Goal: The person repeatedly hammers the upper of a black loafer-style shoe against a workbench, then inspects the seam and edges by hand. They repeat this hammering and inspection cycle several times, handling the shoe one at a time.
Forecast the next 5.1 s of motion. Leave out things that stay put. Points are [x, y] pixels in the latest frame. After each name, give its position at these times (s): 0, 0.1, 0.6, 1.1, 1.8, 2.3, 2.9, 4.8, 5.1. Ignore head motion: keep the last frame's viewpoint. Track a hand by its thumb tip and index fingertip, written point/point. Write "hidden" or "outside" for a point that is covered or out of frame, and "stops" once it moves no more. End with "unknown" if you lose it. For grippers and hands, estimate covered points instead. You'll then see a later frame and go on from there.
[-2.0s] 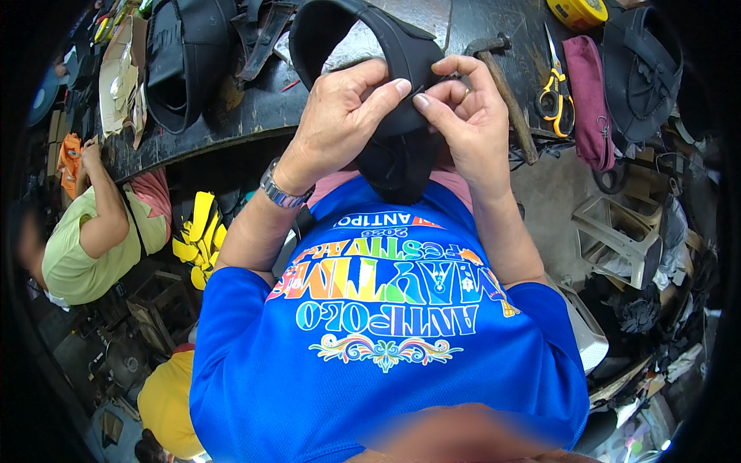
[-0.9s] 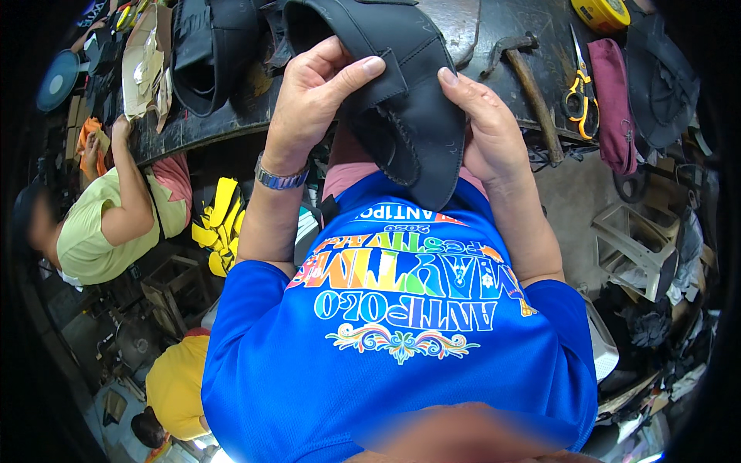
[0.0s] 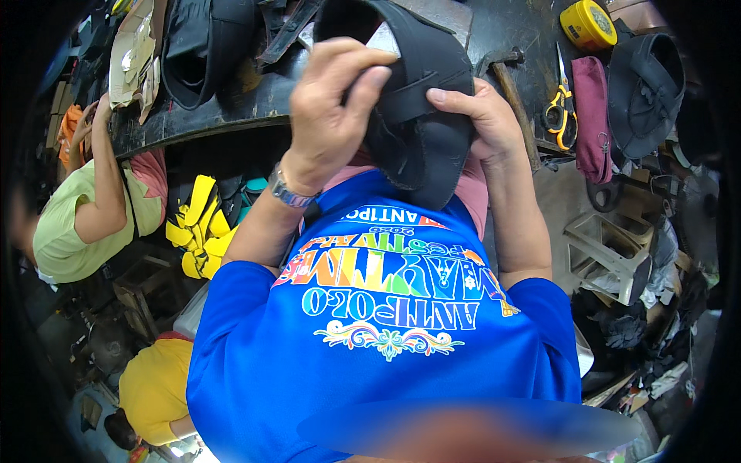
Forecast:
black loafer upper with tassel strap: [415, 93] [415, 92] [418, 109] [418, 117] [405, 97] [417, 78] [416, 71] [387, 33] [386, 35]
wooden-handled hammer: [513, 98] [513, 98] [513, 98] [513, 98] [513, 98] [513, 98] [513, 98] [440, 25] [433, 28]
left hand: [382, 78]/[377, 59] [350, 73]/[329, 42] [369, 113]/[380, 88] [356, 92]/[378, 82] [344, 75]/[374, 70] [346, 56]/[378, 52] [357, 51]/[379, 37] [320, 27]/[321, 11] [320, 28]/[320, 14]
right hand: [434, 95]/[422, 82] [451, 95]/[436, 81] [477, 104]/[460, 81] [475, 103]/[453, 88] [459, 83]/[438, 70] [468, 72]/[445, 58] [468, 65]/[447, 50] [473, 53]/[484, 18] [418, 49]/[418, 21]

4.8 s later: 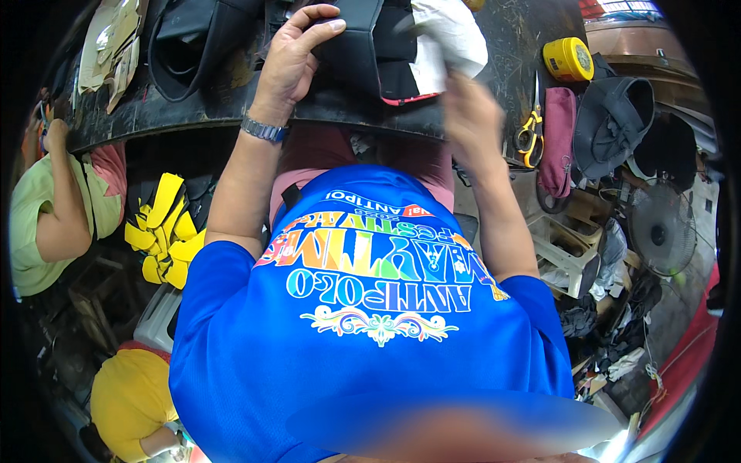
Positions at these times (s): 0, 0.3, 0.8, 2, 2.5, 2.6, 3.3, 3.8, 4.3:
black loafer upper with tassel strap: [388, 46] [389, 48] [389, 54] [387, 72] [382, 67] [382, 65] [389, 68] [387, 76] [402, 62]
wooden-handled hammer: [449, 52] [437, 51] [457, 64] [500, 56] [419, 52] [412, 40] [458, 72] [458, 58] [496, 82]
left hand: [324, 29]/[326, 12] [324, 30]/[326, 15] [331, 31]/[326, 19] [297, 15]/[322, 6] [321, 3]/[339, 3] [321, 0]/[340, 2] [323, 1]/[337, 1] [326, 5]/[341, 3] outside
right hand: [478, 86]/[493, 55] [422, 70]/[425, 43] [454, 85]/[467, 53] [474, 87]/[483, 53] [422, 62]/[419, 36] [419, 59]/[416, 31] [460, 89]/[467, 59] [437, 90]/[443, 55] [499, 88]/[512, 66]

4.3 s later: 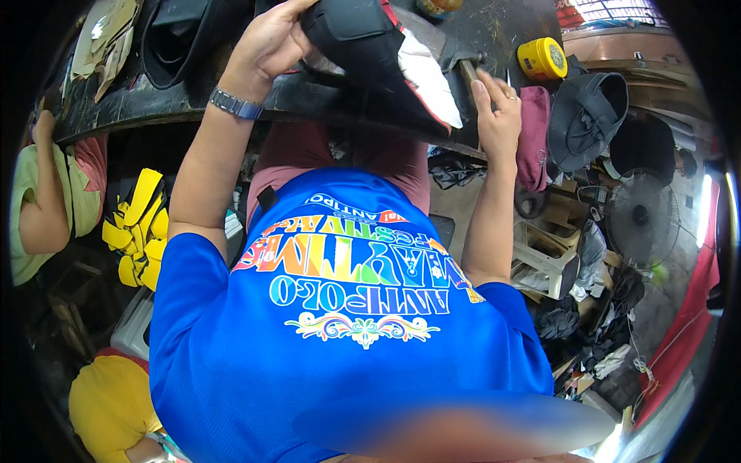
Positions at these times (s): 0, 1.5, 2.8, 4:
black loafer upper with tassel strap: [380, 58] [411, 101] [394, 105] [571, 110]
wooden-handled hammer: [470, 79] [473, 95] stops
left hand: outside [361, 54]/[388, 59] [346, 75]/[364, 66] [425, 138]/[434, 127]
right hand: [473, 83]/[486, 63] [464, 97]/[443, 79] [447, 108]/[431, 86] [593, 111]/[602, 101]

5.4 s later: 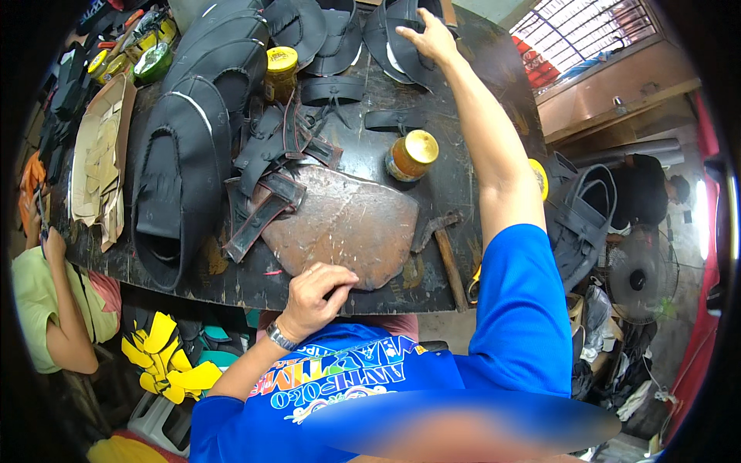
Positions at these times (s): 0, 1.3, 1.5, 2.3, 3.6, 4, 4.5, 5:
black fringed loafer upper: [399, 41] [333, 248] [322, 249] [354, 270] [367, 292] stops
black fringed loafer upper: hidden [402, 61] [400, 57] [470, 125] [453, 186] stops
black leather strap with tassel: [395, 120] [395, 120] [395, 120] [395, 120] [399, 306] [387, 302] stops
left hand: [346, 285]/[351, 279] [315, 279]/[319, 248] [305, 292]/[311, 252] [335, 285]/[345, 258] [347, 285]/[364, 268] [348, 291]/[366, 278] [347, 285]/[366, 274] [361, 295]/[368, 273]
right hand: [397, 30]/[419, 9] [405, 55]/[416, 42] [391, 49]/[404, 18] [449, 105]/[454, 85] [390, 315]/[390, 301] [385, 308]/[386, 289] [385, 301]/[385, 286] [386, 297]/[383, 285]

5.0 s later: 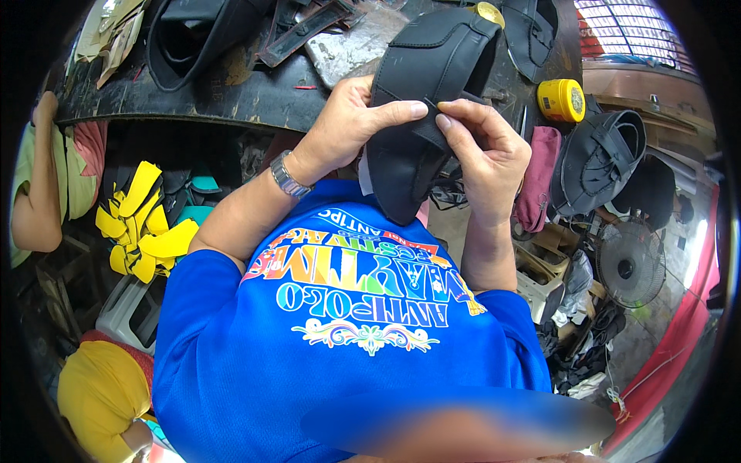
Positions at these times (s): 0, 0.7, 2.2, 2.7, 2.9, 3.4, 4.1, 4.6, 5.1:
black fringed loafer upper: [423, 110] [421, 110] [410, 125] [413, 123] [411, 124] [400, 131] [377, 131] [373, 128] [381, 133]
black leather strap with tassel: [438, 130] [446, 124] [441, 125] [446, 132] [446, 137] [424, 140] [397, 130] stops
left hand: [416, 113]/[425, 96] [420, 100]/[427, 86] [414, 129]/[420, 105] [416, 130]/[418, 107] [412, 131]/[415, 106] [381, 125]/[387, 104] [347, 109]/[356, 94] [338, 100]/[342, 86] [394, 128]/[394, 105]
right hand: [444, 122]/[444, 107] [430, 139]/[431, 107] [428, 144]/[422, 127] [433, 141]/[444, 126] [427, 141]/[441, 119] [461, 149]/[472, 134] [439, 128]/[448, 114] [433, 129]/[442, 114] [420, 128]/[428, 110]

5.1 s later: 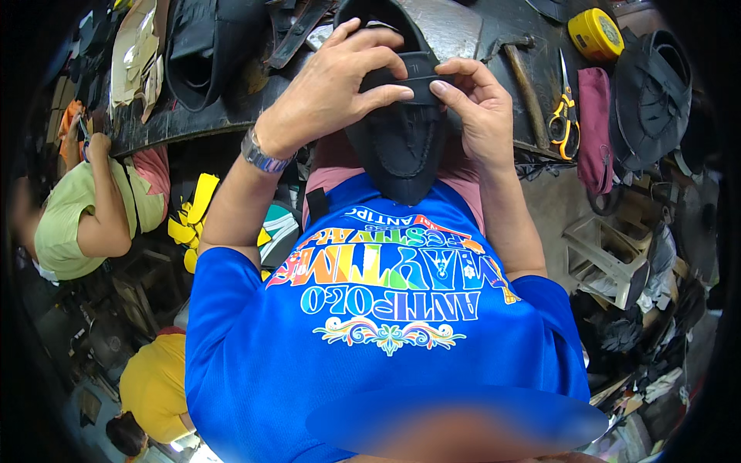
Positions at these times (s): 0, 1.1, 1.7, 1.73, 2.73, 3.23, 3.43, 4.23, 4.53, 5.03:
black leather strap with tassel: [405, 90] [373, 115] [374, 113] [374, 112] [374, 104] [373, 106] [371, 105] [370, 104] [370, 105] [361, 98]
left hand: [402, 94]/[396, 71] [374, 130]/[362, 116] [380, 116]/[362, 109] [380, 114]/[362, 109] [394, 100]/[367, 99] [392, 101]/[367, 99] [393, 92]/[368, 96] [394, 89]/[362, 94] [391, 90]/[361, 97] [382, 85]/[351, 93]
right hand: [434, 88]/[438, 68] [432, 97]/[415, 69] [415, 106]/[408, 81] [416, 105]/[408, 81] [418, 104]/[406, 83] [415, 105]/[405, 85] [414, 107]/[403, 87] [417, 93]/[403, 84] [416, 90]/[402, 83] [422, 75]/[396, 81]

